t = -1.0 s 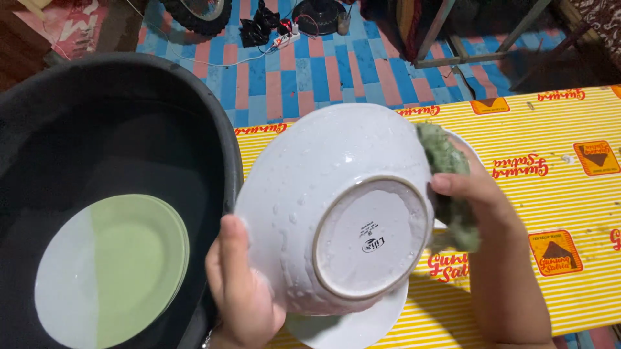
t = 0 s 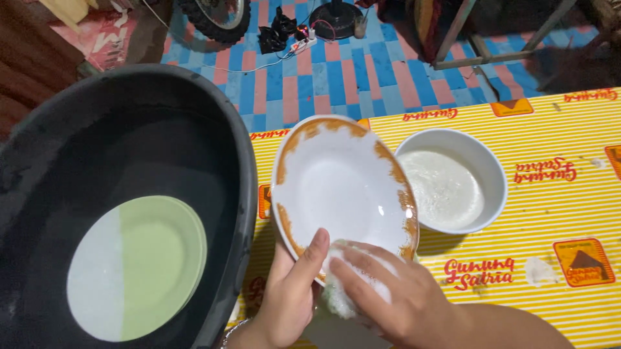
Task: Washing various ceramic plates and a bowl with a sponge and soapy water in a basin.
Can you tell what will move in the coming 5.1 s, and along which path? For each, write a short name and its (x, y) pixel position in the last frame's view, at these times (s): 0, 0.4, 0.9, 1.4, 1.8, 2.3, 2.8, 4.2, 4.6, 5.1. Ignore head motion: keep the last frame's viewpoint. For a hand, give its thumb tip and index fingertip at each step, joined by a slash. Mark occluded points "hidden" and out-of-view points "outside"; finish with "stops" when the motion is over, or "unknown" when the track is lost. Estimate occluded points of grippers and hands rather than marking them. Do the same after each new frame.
white bowl with orange patterned rim: (345, 197) (378, 219) (365, 215) (385, 224) (381, 220) (361, 199) (372, 206) (311, 248) (277, 257) (210, 279)
green soapy sponge: (351, 281) (349, 244) (336, 251) (402, 211) (368, 217) (373, 228) (318, 276) (366, 281) (331, 272) (238, 245)
left hand: (319, 236)/(321, 206) (312, 238)/(326, 186) (293, 245)/(310, 191) (312, 205)/(327, 183) (305, 206)/(326, 185) (274, 211)/(296, 182) (286, 227)/(302, 190) (292, 311)/(262, 273) (265, 343)/(257, 320) outside/(205, 344)
right hand: (358, 300)/(339, 260) (329, 273)/(338, 219) (320, 316)/(333, 222) (392, 202)/(378, 193) (371, 261)/(367, 206) (369, 272)/(364, 232) (329, 313)/(302, 275) (373, 292)/(343, 279) (355, 291)/(317, 273) (267, 253)/(233, 263)

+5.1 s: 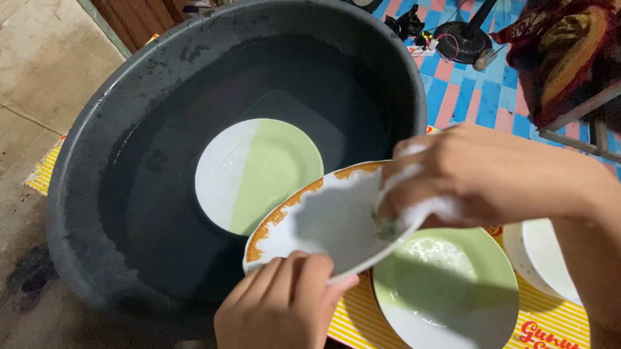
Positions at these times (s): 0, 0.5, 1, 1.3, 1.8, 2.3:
white bowl with orange patterned rim: (328, 221) (287, 173) stops
green soapy sponge: (400, 204) (418, 178) (479, 260) (464, 253) (476, 256) (445, 291)
left hand: (352, 294)/(324, 275) (310, 251)/(298, 229) (419, 288)/(399, 235) (462, 294)/(461, 248) (441, 233)/(463, 224) (466, 241)/(475, 232)
right hand: (425, 223)/(389, 217) (428, 199)/(395, 168) (477, 284)/(462, 239) (418, 302)/(428, 250) (447, 285)/(456, 244) (435, 320)/(434, 282)

